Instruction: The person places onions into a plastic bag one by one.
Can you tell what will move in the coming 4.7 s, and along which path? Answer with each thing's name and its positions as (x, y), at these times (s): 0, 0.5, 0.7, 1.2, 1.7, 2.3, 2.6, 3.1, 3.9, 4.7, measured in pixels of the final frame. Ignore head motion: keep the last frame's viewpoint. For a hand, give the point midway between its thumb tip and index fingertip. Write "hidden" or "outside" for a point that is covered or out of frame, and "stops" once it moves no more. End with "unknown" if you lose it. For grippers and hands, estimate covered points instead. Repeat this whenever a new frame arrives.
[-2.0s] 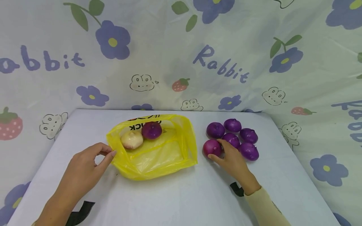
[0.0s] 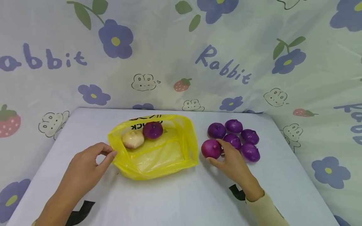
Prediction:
reddish-purple onion: (211, 149) (210, 146) (210, 145) (205, 144) (193, 145) (176, 144) (172, 141) (167, 136) (166, 128) (165, 125)
right hand: (207, 150) (206, 148) (205, 147) (200, 146) (187, 147) (169, 146) (165, 143) (161, 137) (161, 130) (161, 125)

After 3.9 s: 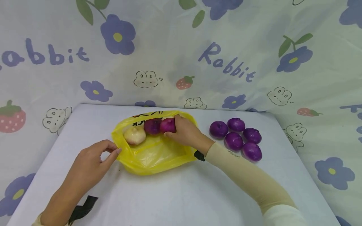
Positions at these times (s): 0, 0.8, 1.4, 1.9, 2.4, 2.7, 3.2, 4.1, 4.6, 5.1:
right hand: (163, 128) (162, 122) (164, 123) (164, 126) (162, 129) (159, 135) (160, 142) (185, 147) (193, 148) (213, 145)

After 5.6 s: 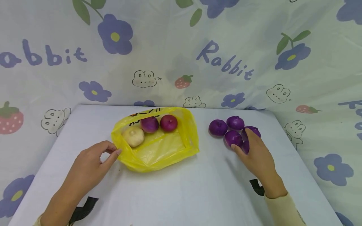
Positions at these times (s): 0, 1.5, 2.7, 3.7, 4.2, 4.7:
purple onion: (246, 148) (250, 149) (250, 149) (234, 141) (223, 139) (198, 137)
right hand: (235, 139) (245, 147) (246, 149) (230, 142) (217, 139) (191, 138)

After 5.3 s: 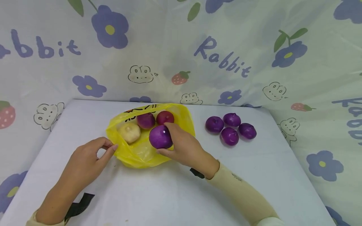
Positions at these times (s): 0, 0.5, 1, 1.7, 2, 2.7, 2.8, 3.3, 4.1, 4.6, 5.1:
purple onion: (161, 137) (142, 145) (136, 148) stops
right hand: (154, 139) (136, 145) (131, 150) (130, 150) (130, 151) (129, 149) (130, 149) (132, 149) (144, 151) (164, 154) (191, 152)

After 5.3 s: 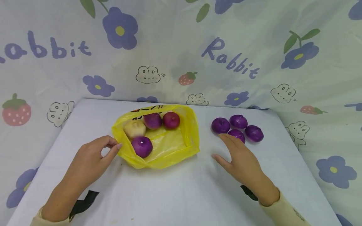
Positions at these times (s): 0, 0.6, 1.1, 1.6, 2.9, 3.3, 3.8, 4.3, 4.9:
purple onion: (236, 136) (236, 136) (236, 136) (235, 138) (234, 137) (231, 136) (219, 135) (201, 137) (184, 137)
right hand: (211, 148) (233, 137) (234, 138) (232, 139) (231, 138) (227, 138) (215, 137) (197, 139) (179, 139)

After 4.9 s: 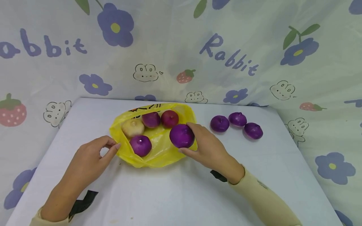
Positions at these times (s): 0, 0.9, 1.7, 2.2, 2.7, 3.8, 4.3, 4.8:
purple onion: (182, 136) (166, 134) (158, 135) stops
right hand: (177, 138) (161, 135) (154, 136) (152, 136) (152, 137) (157, 137) (166, 139) (178, 143)

